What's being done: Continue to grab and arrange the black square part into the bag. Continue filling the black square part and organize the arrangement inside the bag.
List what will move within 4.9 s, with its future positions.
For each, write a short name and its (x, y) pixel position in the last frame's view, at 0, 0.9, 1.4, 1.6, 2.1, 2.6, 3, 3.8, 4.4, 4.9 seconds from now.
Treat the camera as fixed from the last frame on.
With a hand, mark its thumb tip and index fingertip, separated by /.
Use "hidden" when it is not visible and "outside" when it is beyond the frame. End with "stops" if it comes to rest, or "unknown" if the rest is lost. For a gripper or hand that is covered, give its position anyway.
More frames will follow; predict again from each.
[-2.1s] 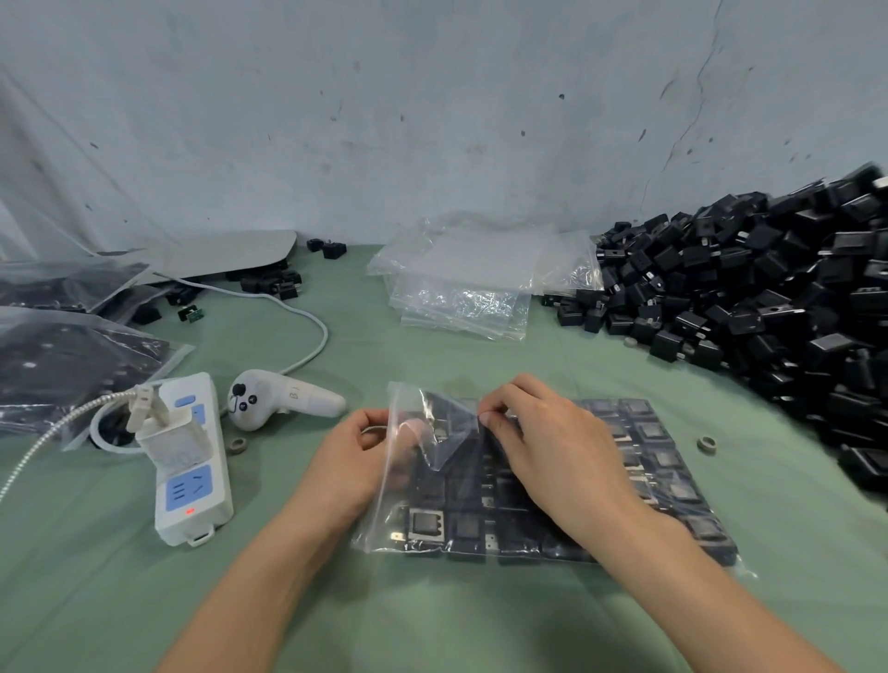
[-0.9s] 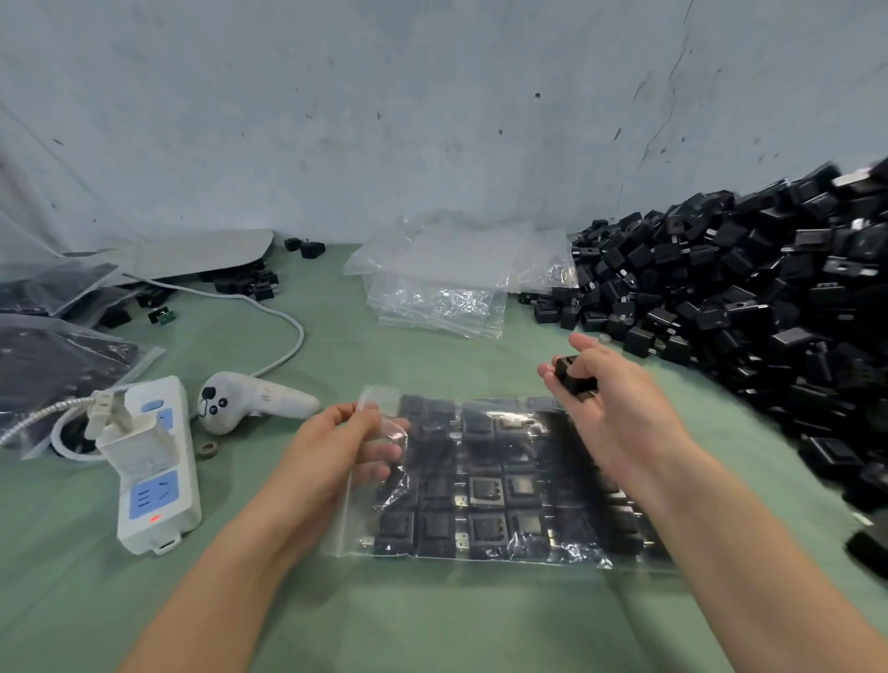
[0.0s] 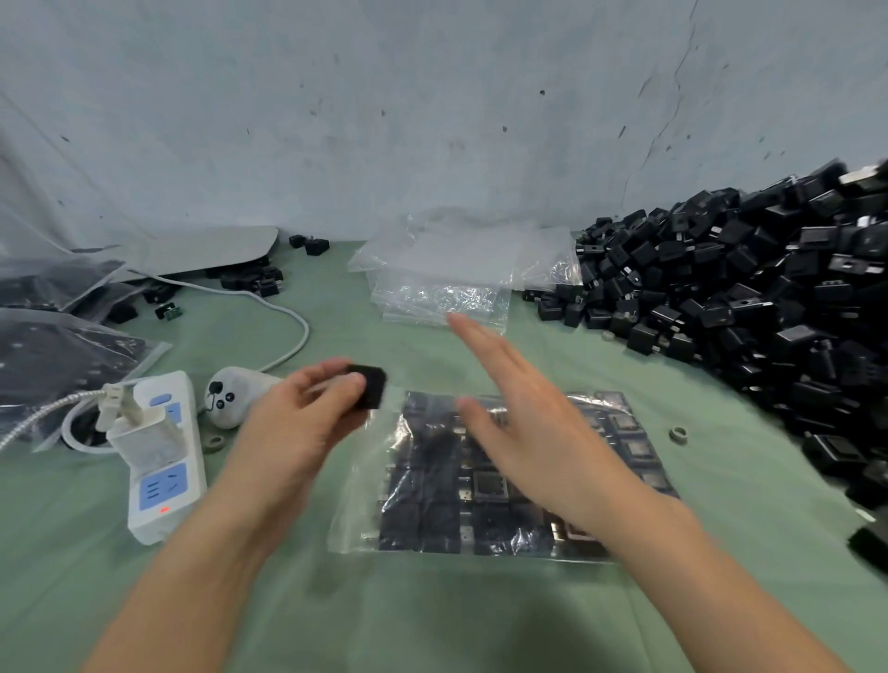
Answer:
black square charger plug: (365, 387) (375, 425) (380, 426) (383, 423) (398, 422) (408, 422) (415, 420) stops
left hand: (358, 380)/(355, 369) (376, 442)/(374, 413) (367, 411)/(388, 407) (367, 418)/(377, 406) (385, 418)/(398, 412) (394, 442)/(399, 447) (400, 428)/(415, 441) (385, 427)/(391, 417) (322, 416)/(332, 413) (327, 425)/(336, 410)
right hand: (457, 400)/(448, 307) (520, 398)/(502, 371) (500, 407)/(481, 392) (492, 412)/(476, 394) (487, 417)/(473, 394) (483, 420)/(471, 395) (473, 423)/(462, 395) (475, 407)/(466, 373) (740, 401)/(778, 366) (759, 417)/(776, 386)

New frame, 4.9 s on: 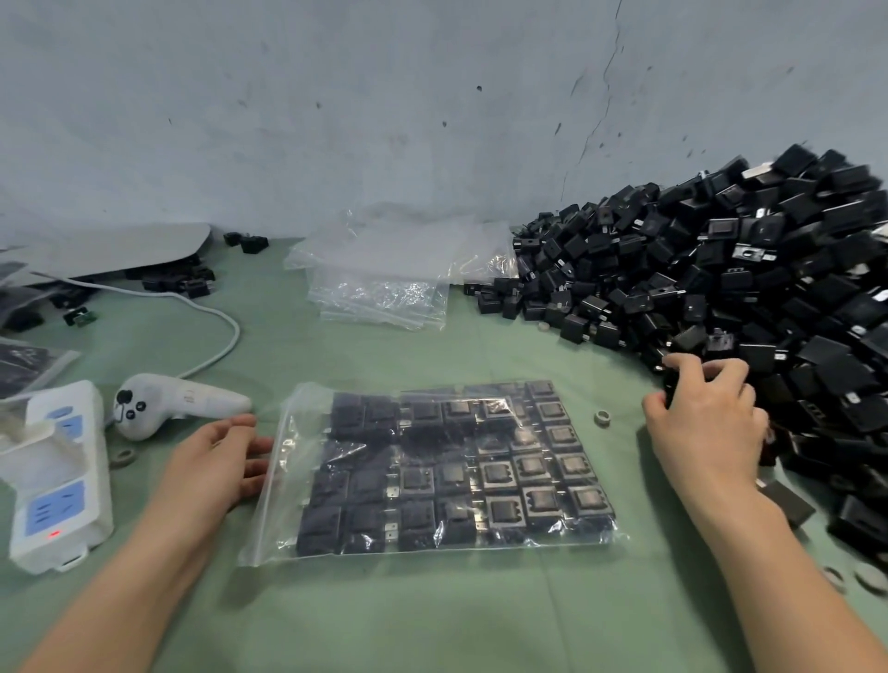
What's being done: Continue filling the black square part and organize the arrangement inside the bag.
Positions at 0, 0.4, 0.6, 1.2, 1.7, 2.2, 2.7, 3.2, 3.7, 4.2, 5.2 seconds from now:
black square charger plug: (674, 382) (636, 392) (629, 389) (555, 322) (352, 412) (219, 440) (256, 447) (299, 429) (308, 420) (318, 421) hidden
black square charger plug: hidden hidden hidden (592, 337) (404, 430) (476, 374) (474, 372) (475, 377) (478, 378) (564, 372) (270, 445)
left hand: (250, 430)/(261, 414) (251, 434)/(262, 415) (250, 428)/(263, 415) (223, 404)/(232, 388) (333, 405)/(362, 386) (207, 423)/(225, 416) (245, 431)/(268, 431) (284, 417)/(297, 413) (287, 410)/(314, 416) (300, 417)/(306, 419) (259, 434)/(276, 425)
right hand: (672, 398)/(687, 368) (621, 396)/(634, 366) (617, 398)/(633, 367) (546, 335)/(557, 288) (359, 440)/(335, 360) (445, 353)/(424, 349) (444, 352)/(427, 350) (445, 355)/(427, 351) (450, 356)/(433, 354) (538, 345)/(526, 345) (515, 362)/(501, 355)

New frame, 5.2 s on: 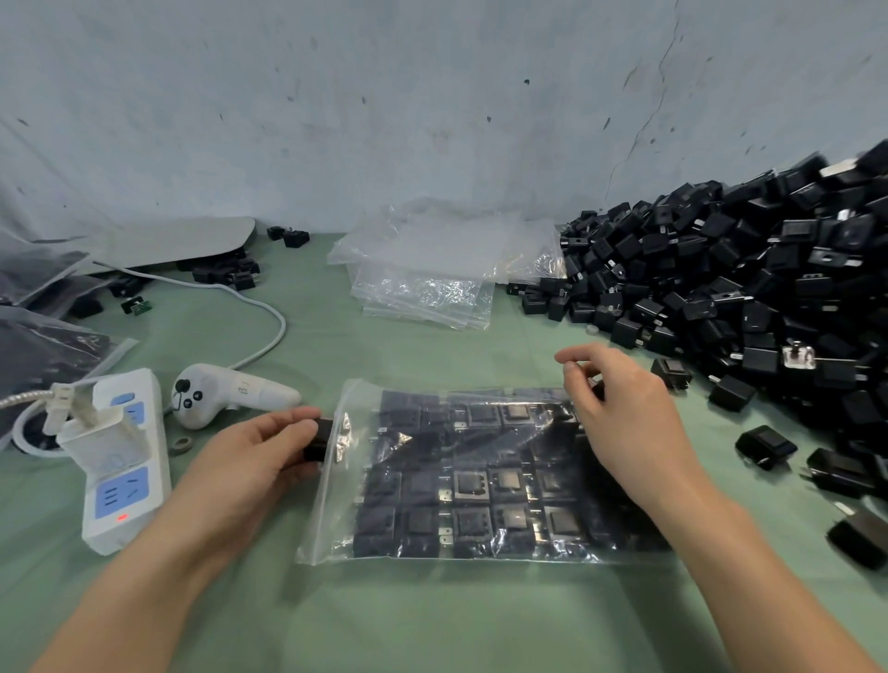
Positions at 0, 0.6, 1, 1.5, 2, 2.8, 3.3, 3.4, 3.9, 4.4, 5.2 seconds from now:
black square charger plug: (322, 440) (348, 477) (354, 481) (377, 476) hidden hidden hidden hidden hidden hidden hidden
black square charger plug: hidden hidden hidden hidden hidden (734, 440) (709, 411) (749, 374) (763, 376) (824, 394) (673, 374)
black square charger plug: hidden hidden hidden hidden hidden hidden (747, 456) (747, 456) (743, 437) (716, 444) (659, 458)
left hand: (312, 429)/(328, 421) (343, 459)/(368, 447) (337, 493)/(359, 463) (342, 442)/(359, 429) (350, 426)/(366, 422) (256, 428)/(271, 425) (254, 421)/(269, 411) (250, 419)/(266, 411) (238, 414)/(255, 406) (239, 410)/(257, 402) (248, 402)/(263, 392)
right hand: (574, 366)/(558, 358) (566, 368)/(550, 360) (562, 373)/(544, 363) (552, 365)/(535, 358) (642, 364)/(622, 361) (719, 449)/(755, 430) (696, 429)/(718, 392) (746, 380)/(764, 363) (770, 374)/(727, 361) (782, 384)/(780, 379) (740, 416)/(745, 403)

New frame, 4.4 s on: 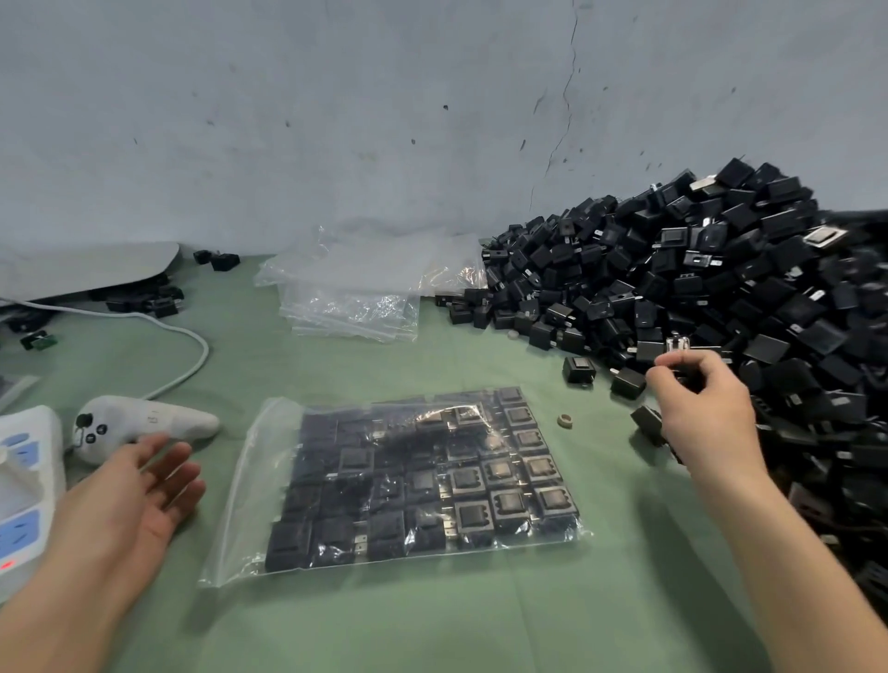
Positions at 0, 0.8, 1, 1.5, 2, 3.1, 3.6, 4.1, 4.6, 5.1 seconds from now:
black square charger plug: hidden (644, 398) (452, 362) (251, 421) (248, 475) (313, 480) hidden hidden hidden hidden
black square charger plug: (687, 376) (548, 367) (503, 364) (358, 404) (470, 366) (462, 371) (430, 378) (307, 409) (246, 469) (289, 468)
black square charger plug: hidden hidden hidden hidden (453, 408) (445, 413) (426, 424) (432, 415) (439, 406) (441, 408)
black square charger plug: (594, 427) (534, 442) (515, 447) (375, 427) (462, 442) (454, 447) (447, 453) (453, 442) (459, 431) (459, 430)
left hand: (149, 440)/(167, 430) (156, 430)/(172, 418) (241, 364)/(268, 365) (247, 417)/(257, 402) (249, 501)/(260, 454) (262, 473)/(266, 465) (257, 443)/(272, 440) (315, 411)/(316, 393) (236, 480)/(259, 449) (270, 482)/(265, 439)
right hand: (655, 370)/(653, 366) (628, 402)/(632, 390) (449, 376)/(466, 359) (307, 417)/(315, 405) (436, 365)/(443, 358) (424, 368)/(432, 361) (403, 387)/(408, 362) (307, 437)/(292, 368) (427, 358)/(421, 341) (429, 364)/(423, 348)

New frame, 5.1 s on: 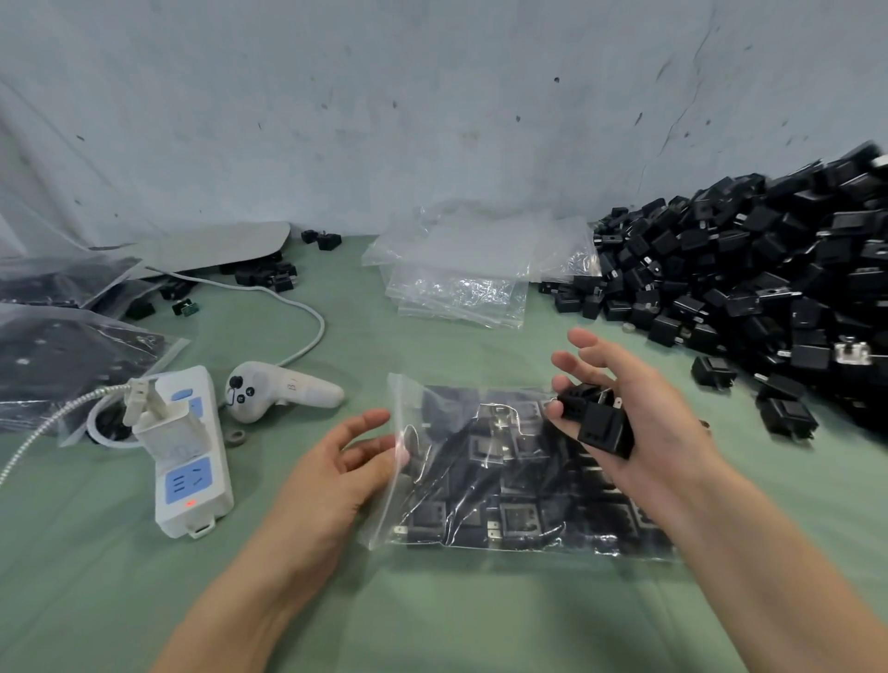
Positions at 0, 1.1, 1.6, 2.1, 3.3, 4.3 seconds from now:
clear zip bag of black chargers: (527, 469) (533, 492) (519, 499) (519, 499) (531, 469) (528, 471)
black square charger plug: (580, 402) (537, 446) (496, 429) (375, 380) (381, 442) hidden
black square charger plug: (606, 429) (584, 463) (540, 455) (578, 409) (567, 448) (527, 453)
left hand: (407, 459)/(396, 416) (409, 454)/(400, 393) (464, 415)/(470, 385) (403, 395)/(378, 343) (382, 440)/(403, 442) (423, 443)/(416, 458)
right hand: (570, 355)/(561, 338) (526, 393)/(503, 388) (514, 379)/(491, 365) (570, 357)/(540, 341) (535, 463)/(513, 416) (481, 468)/(477, 415)

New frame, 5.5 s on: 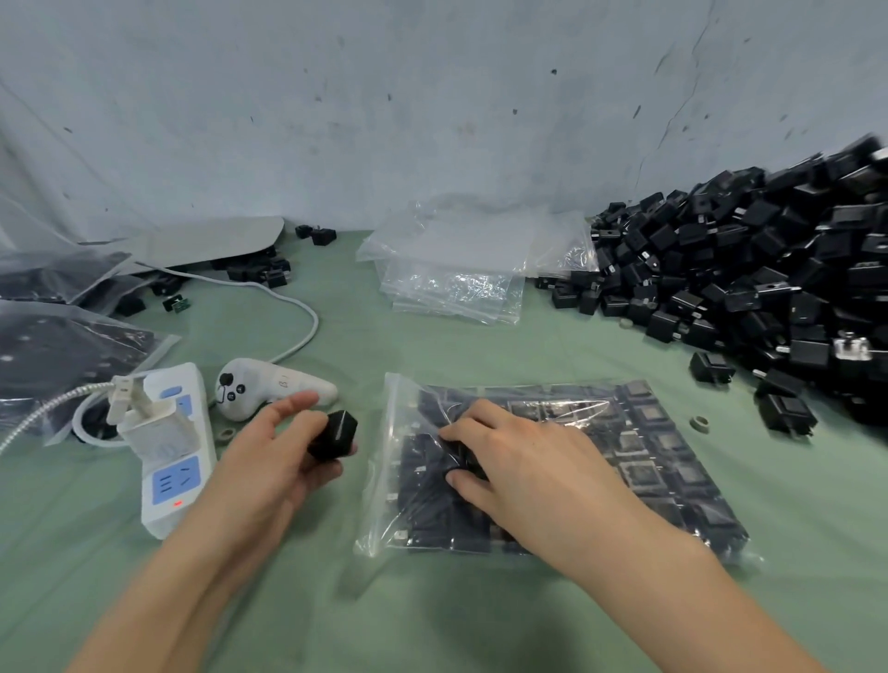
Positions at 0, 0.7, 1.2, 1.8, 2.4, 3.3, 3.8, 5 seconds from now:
clear zip bag of black chargers: (544, 469) (545, 468) (551, 467) (539, 471) (551, 477) (521, 466) (527, 463) (535, 464)
black square charger plug: (333, 434) (410, 456) (435, 464) hidden hidden hidden hidden hidden
black square charger plug: (466, 459) hidden hidden (640, 370) (425, 400) (356, 453) (383, 439) (433, 438)
left hand: (323, 413)/(326, 399) (398, 430)/(403, 435) (362, 411)/(389, 416) (411, 424)/(416, 425) (481, 390)/(462, 371) (357, 428)/(366, 434) (368, 426)/(388, 436) (399, 416)/(397, 444)
right hand: (445, 467)/(441, 429) (435, 454)/(412, 424) (436, 392)/(417, 376) (649, 336)/(641, 323) (467, 327)/(436, 314) (596, 447)/(587, 420) (566, 450)/(548, 410) (654, 374)/(626, 361)

